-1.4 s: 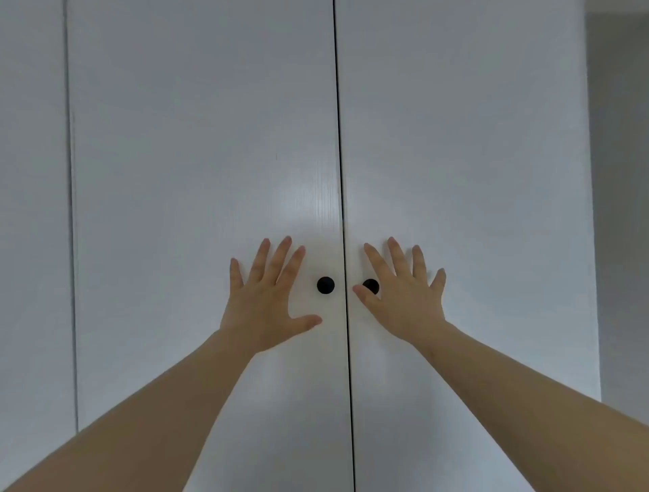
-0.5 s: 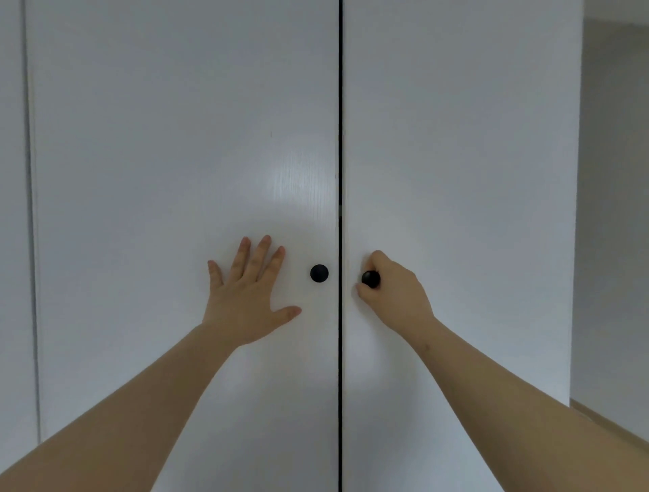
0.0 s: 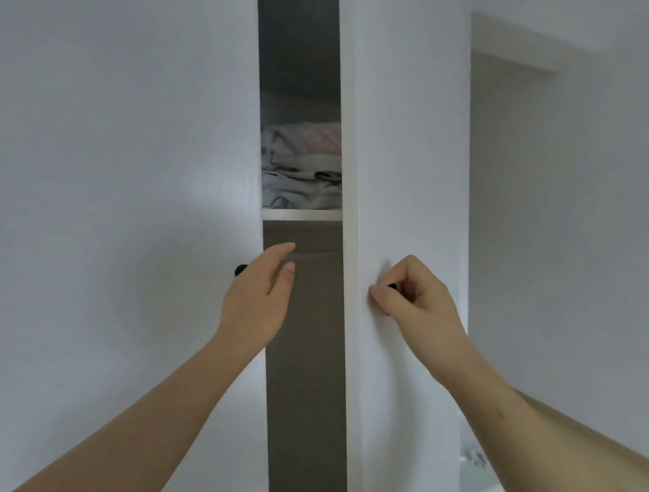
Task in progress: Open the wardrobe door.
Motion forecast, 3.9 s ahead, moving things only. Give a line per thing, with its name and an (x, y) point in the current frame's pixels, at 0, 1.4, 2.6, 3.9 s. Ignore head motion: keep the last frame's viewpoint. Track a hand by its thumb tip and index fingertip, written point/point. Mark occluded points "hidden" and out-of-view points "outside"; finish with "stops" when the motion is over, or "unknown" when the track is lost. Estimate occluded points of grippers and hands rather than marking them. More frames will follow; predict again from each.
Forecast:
white wardrobe door with black knob: (408, 249) (604, 259) (497, 243) (497, 243)
white wardrobe door with black knob: (130, 243) (130, 243) (130, 243) (100, 253)
left hand: (289, 260)/(296, 237) outside (245, 317)/(246, 288) (253, 289)/(247, 273)
right hand: (372, 289)/(387, 298) outside (302, 304)/(290, 294) (288, 298)/(279, 280)

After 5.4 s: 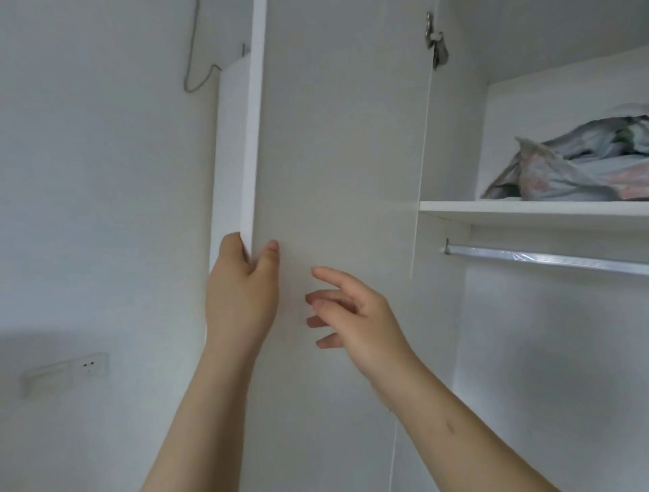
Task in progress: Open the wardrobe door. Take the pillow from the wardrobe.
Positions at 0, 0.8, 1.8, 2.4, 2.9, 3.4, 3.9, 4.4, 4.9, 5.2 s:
white wardrobe door with black knob: (330, 233) (324, 243) (435, 94) stops
pale blue floral pillow: (608, 135) (608, 135) (608, 135) (608, 135) (608, 135) (608, 135) (608, 135) outside outside outside
left hand: (264, 236)/(255, 255) (263, 255)/(221, 222) outside outside outside (583, 173)/(607, 171) outside (645, 158)/outside (646, 161)/outside (637, 122)/(637, 130)
right hand: (313, 298)/(305, 263) (316, 291)/(307, 280) outside outside outside outside outside outside outside outside

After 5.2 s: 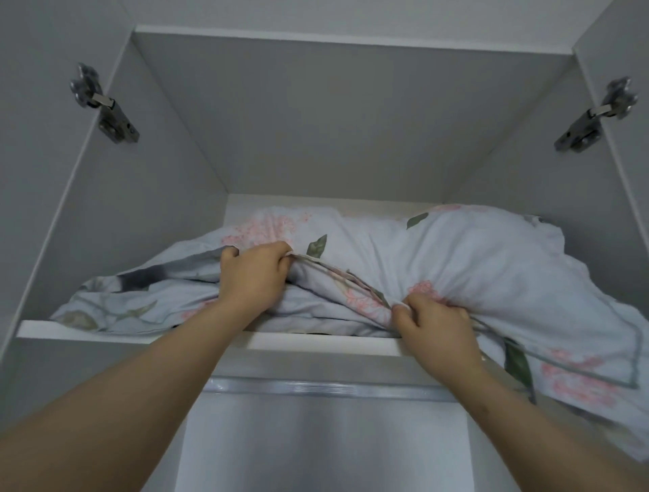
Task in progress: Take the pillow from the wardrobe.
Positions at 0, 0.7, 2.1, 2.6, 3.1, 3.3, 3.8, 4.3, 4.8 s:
pale blue floral pillow: (390, 262) (368, 247) (351, 222) (341, 251) (367, 255) (369, 283) (368, 299) (376, 298) (388, 280)
left hand: (284, 245)/(289, 254) (334, 254)/(316, 224) (278, 303)/(267, 264) (260, 277)/(264, 233) (421, 287)/(405, 216) (366, 243)/(333, 237) (363, 344)/(346, 249) (389, 256)/(353, 217) (403, 220)/(372, 177)
right hand: (399, 296)/(415, 321) (413, 249)/(416, 253) (375, 186)/(390, 191) (322, 265)/(333, 234) (419, 248)/(421, 256) (416, 341)/(390, 299) (397, 215)/(438, 186) (431, 226)/(441, 253) (438, 208)/(451, 157)

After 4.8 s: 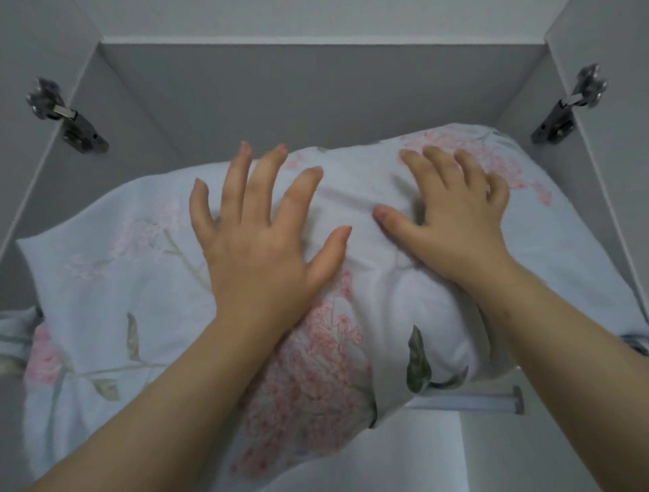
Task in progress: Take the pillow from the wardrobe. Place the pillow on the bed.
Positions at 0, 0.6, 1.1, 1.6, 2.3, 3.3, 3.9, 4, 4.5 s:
pale blue floral pillow: (350, 284) (349, 307) (351, 275) outside hidden hidden hidden hidden hidden
left hand: (337, 222)/(306, 177) (292, 272)/(295, 278) (275, 227)/(276, 238) (105, 305)/(134, 325) outside unknown
right hand: (379, 208)/(399, 154) (403, 244)/(385, 245) (410, 214)/(403, 216) (328, 288)/(327, 280) outside unknown

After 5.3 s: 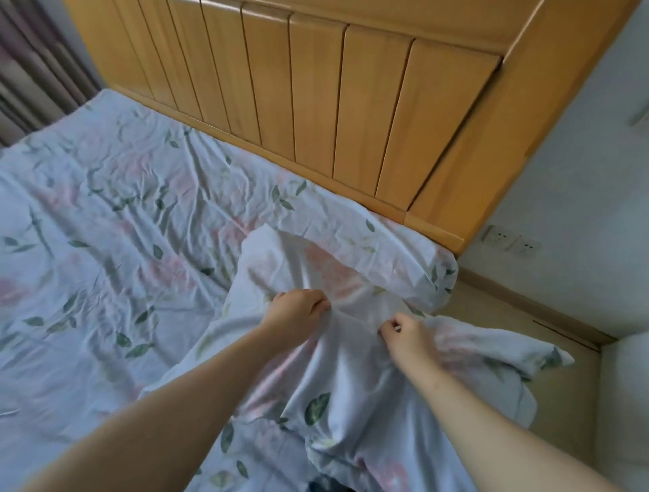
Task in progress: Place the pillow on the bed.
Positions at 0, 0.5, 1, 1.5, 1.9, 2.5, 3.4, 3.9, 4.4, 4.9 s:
pale blue floral pillow: (355, 365) (343, 295) (309, 222) (282, 185) (263, 193) (269, 203) (273, 198) (276, 222) (276, 212) (292, 225)
left hand: (324, 296)/(323, 307) (307, 232)/(309, 242) (279, 167)/(281, 178) (254, 126)/(256, 134) (229, 140)/(232, 146) (261, 214)/(236, 215) (267, 212)/(263, 218) (284, 259)/(265, 290) (274, 239)/(263, 249) (301, 281)/(275, 294)
right hand: (385, 323)/(389, 338) (368, 250)/(372, 264) (329, 190)/(329, 194) (294, 151)/(293, 156) (270, 161)/(264, 166) (295, 201)/(303, 189) (324, 183)/(324, 203) (337, 236)/(351, 256) (327, 198)/(324, 204) (364, 236)/(376, 243)

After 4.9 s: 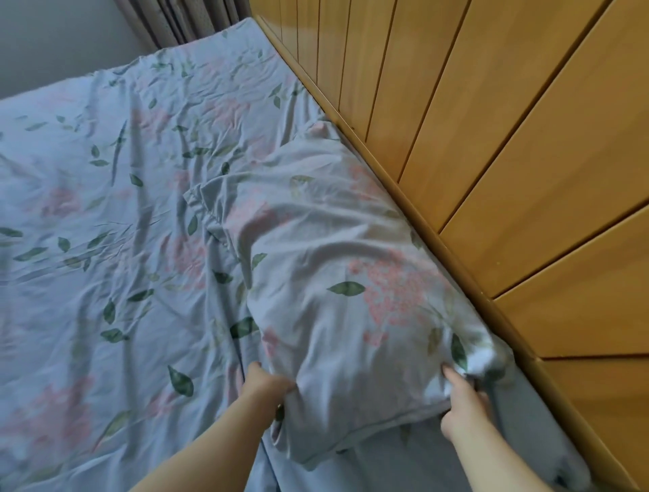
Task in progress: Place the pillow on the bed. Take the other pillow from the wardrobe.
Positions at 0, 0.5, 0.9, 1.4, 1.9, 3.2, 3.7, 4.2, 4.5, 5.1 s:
pale blue floral pillow: (340, 284) (343, 291) (323, 300) (294, 310) (294, 310) hidden hidden hidden hidden hidden
left hand: (302, 385)/(269, 367) (298, 425)/(287, 432) (272, 448)/(264, 446) outside unknown
right hand: (438, 362)/(454, 375) (451, 424)/(449, 429) (414, 454)/(410, 465) outside unknown

